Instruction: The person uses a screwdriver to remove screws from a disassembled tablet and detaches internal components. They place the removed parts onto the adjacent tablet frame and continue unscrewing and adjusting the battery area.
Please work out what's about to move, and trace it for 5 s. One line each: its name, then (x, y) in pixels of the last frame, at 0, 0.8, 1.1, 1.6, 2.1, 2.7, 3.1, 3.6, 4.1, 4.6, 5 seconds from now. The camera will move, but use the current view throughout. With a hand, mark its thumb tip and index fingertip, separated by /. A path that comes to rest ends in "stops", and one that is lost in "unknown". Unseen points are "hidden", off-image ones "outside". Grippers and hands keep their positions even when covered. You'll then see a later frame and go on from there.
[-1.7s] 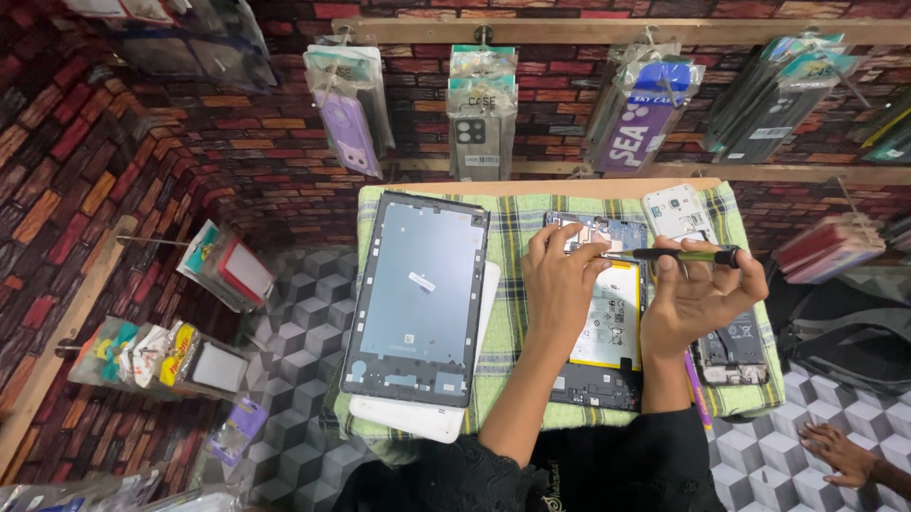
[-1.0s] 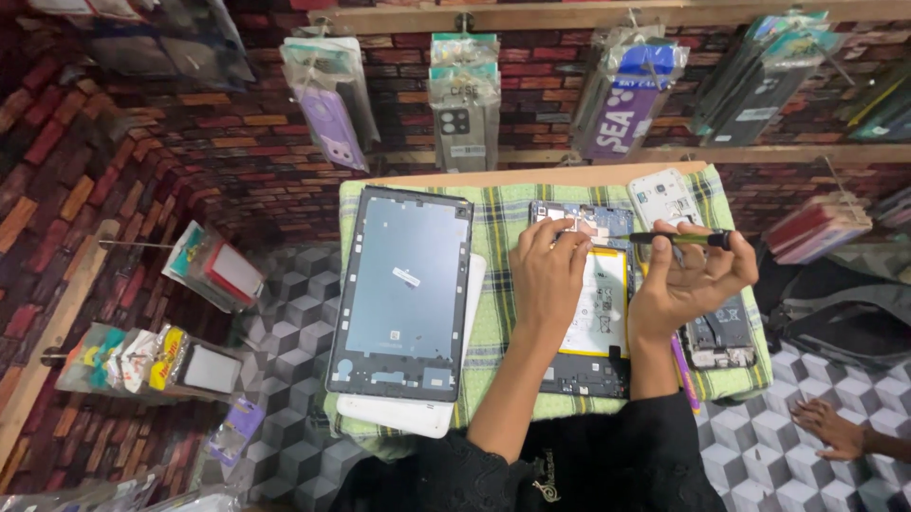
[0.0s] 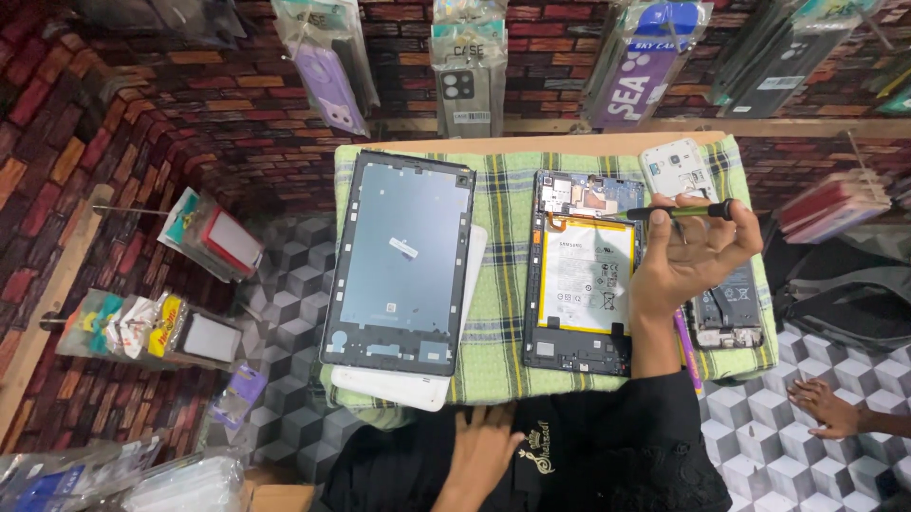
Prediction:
green and black screwdriver: (663, 212) (666, 214) (665, 212) (659, 216) (768, 402) hidden hidden hidden hidden hidden hidden
left hand: (522, 434)/(509, 404) (556, 509)/(538, 496) (549, 433)/(543, 428) (553, 474)/(561, 461) (553, 430)/(537, 389) (563, 450)/(548, 408) (566, 449)/(551, 405) (570, 451)/(553, 400) (575, 456)/(557, 404) (564, 466)/(547, 420) (573, 465)/(560, 413)
right hand: (658, 212)/(726, 211) (662, 213)/(730, 212) (660, 213)/(728, 211) (653, 218)/(720, 216) (729, 417)/(785, 377) (594, 381)/(583, 368) (591, 393)/(582, 381) (551, 376)/(532, 368) (562, 365)/(536, 370) (562, 366)/(543, 362) (593, 409)/(592, 360)

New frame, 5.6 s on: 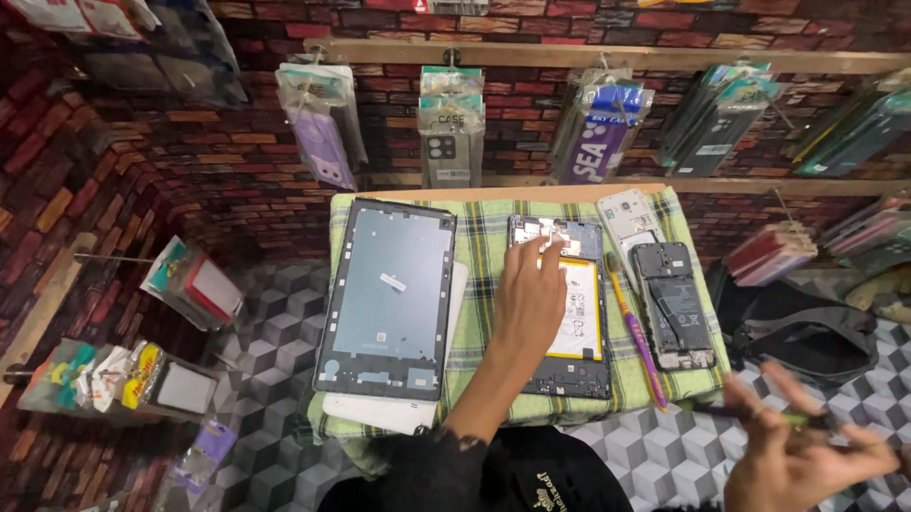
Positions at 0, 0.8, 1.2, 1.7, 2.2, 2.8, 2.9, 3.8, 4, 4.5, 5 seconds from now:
green and black screwdriver: (776, 418) (619, 227) (621, 233) (612, 217) (610, 224) (616, 222) (617, 227) (614, 229) (624, 233) (617, 231) (611, 231)
right hand: (773, 401)/(829, 422) (622, 218)/(658, 220) (622, 221)/(656, 229) (596, 221)/(646, 196) (605, 226)/(642, 204) (610, 229)/(650, 207) (612, 233)/(649, 209) (600, 237)/(649, 211) (608, 237)/(663, 222) (602, 236)/(648, 216) (601, 236)/(644, 217)

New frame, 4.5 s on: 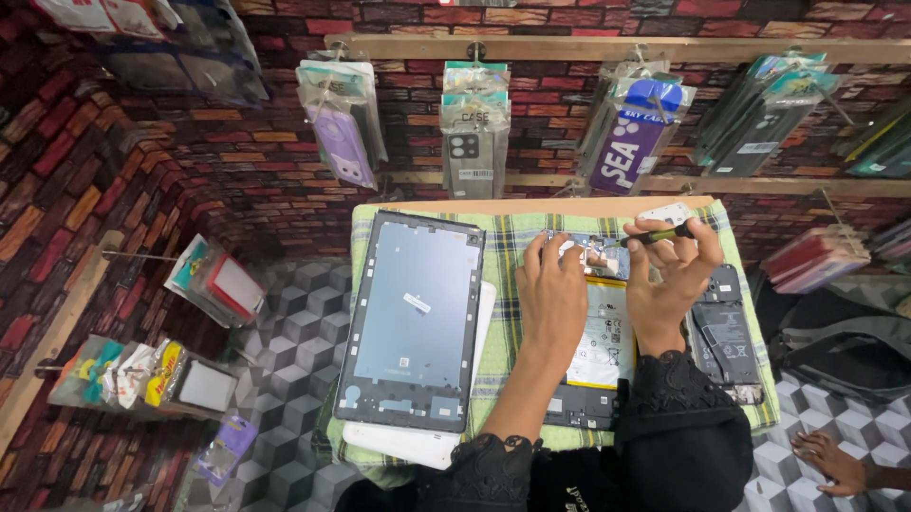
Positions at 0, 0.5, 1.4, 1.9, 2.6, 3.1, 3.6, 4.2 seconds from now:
green and black screwdriver: (649, 236) (643, 235) (649, 236) (645, 243) (637, 232) (632, 225) (630, 226) (616, 196)
left hand: (580, 269)/(575, 252) (579, 269)/(574, 251) (577, 268)/(572, 250) (584, 266)/(577, 255) (469, 332)/(465, 324) (463, 321)/(455, 307) (559, 265)/(560, 235) (557, 251)/(554, 234)
right hand: (632, 241)/(685, 221) (631, 241)/(680, 221) (636, 239)/(691, 224) (634, 249)/(699, 235) (619, 235)/(672, 222) (622, 228)/(673, 214) (619, 233)/(673, 217) (607, 205)/(654, 168)

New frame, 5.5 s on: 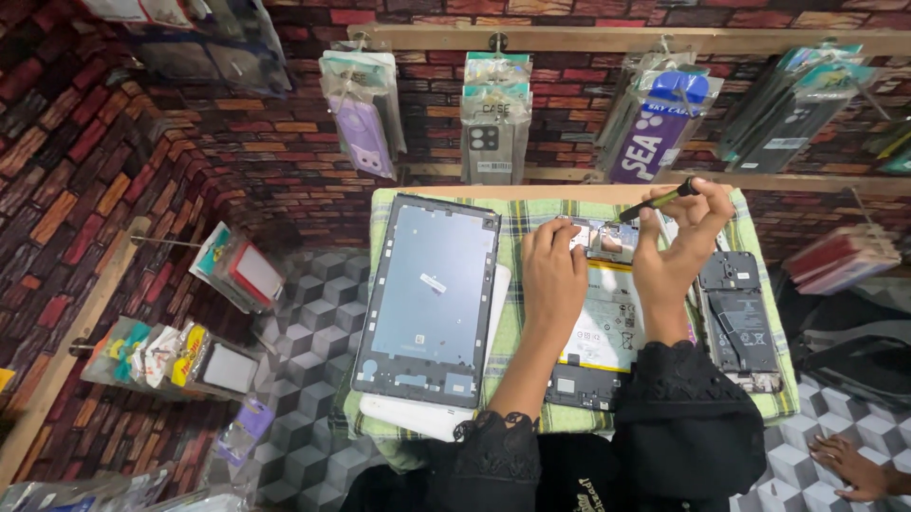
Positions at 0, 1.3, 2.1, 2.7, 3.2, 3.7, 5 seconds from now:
green and black screwdriver: (651, 203) (644, 212) (647, 216) (647, 218) (644, 217) (651, 222) (652, 234)
left hand: (579, 248)/(575, 231) (575, 250)/(573, 234) (557, 258)/(560, 217) (567, 248)/(563, 222) (568, 249)/(565, 225) (583, 249)/(579, 232) (431, 290)/(431, 276)
right hand: (643, 212)/(689, 187) (638, 222)/(681, 197) (642, 222)/(685, 201) (644, 224)/(687, 201) (633, 223)/(684, 199) (640, 230)/(704, 210) (629, 233)/(689, 219)

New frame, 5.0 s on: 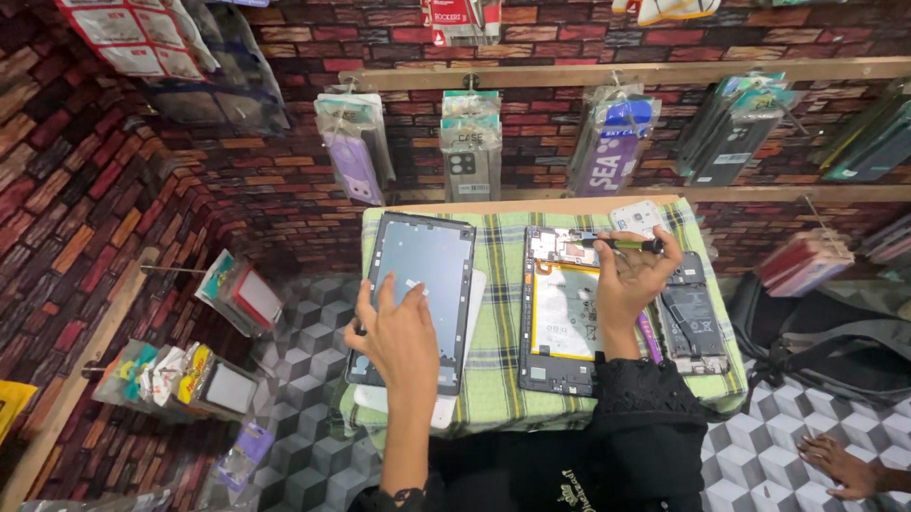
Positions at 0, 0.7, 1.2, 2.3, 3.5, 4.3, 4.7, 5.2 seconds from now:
green and black screwdriver: (622, 243) (624, 250) (636, 250) (632, 244) (632, 247) (634, 253) (627, 254) (635, 269)
left hand: (421, 302)/(421, 290) (561, 265)/(554, 238) (552, 263)/(556, 242) (478, 266)/(477, 239) (559, 272)/(556, 256) (551, 260)/(558, 249) stops
right hand: (602, 244)/(653, 228) (613, 247)/(672, 241) (625, 248)/(688, 243) (622, 242)/(681, 240) (624, 245)/(685, 240) (626, 247)/(686, 236) (620, 247)/(677, 234) (631, 264)/(686, 252)

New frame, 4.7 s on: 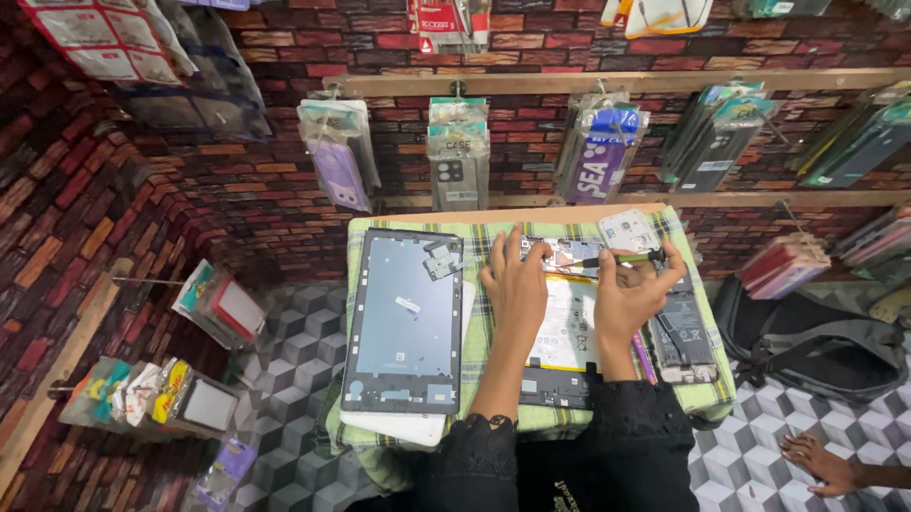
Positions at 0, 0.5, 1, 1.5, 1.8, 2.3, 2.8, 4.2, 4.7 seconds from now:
green and black screwdriver: (615, 260) (622, 275) (613, 276) (614, 274) (615, 274) (629, 272) (629, 278) (635, 280) (632, 270)
blue tablet motherboard: (568, 256) (568, 256) (568, 256) (568, 256) (568, 256) (568, 256) (568, 256) (571, 226) (406, 246)
left hand: (539, 263)/(546, 252) (540, 263)/(547, 253) (539, 265)/(546, 256) (541, 265)/(546, 255) (541, 264)/(547, 254) (557, 266)/(547, 238) (559, 255)/(557, 239) (543, 228)/(545, 221) (396, 249)/(393, 238)
right hand: (607, 253)/(663, 240) (619, 270)/(672, 258) (613, 272)/(662, 258) (610, 269)/(659, 252) (612, 268)/(660, 256) (624, 269)/(686, 265) (624, 273)/(685, 274) (629, 277)/(691, 280) (625, 264)/(689, 266)

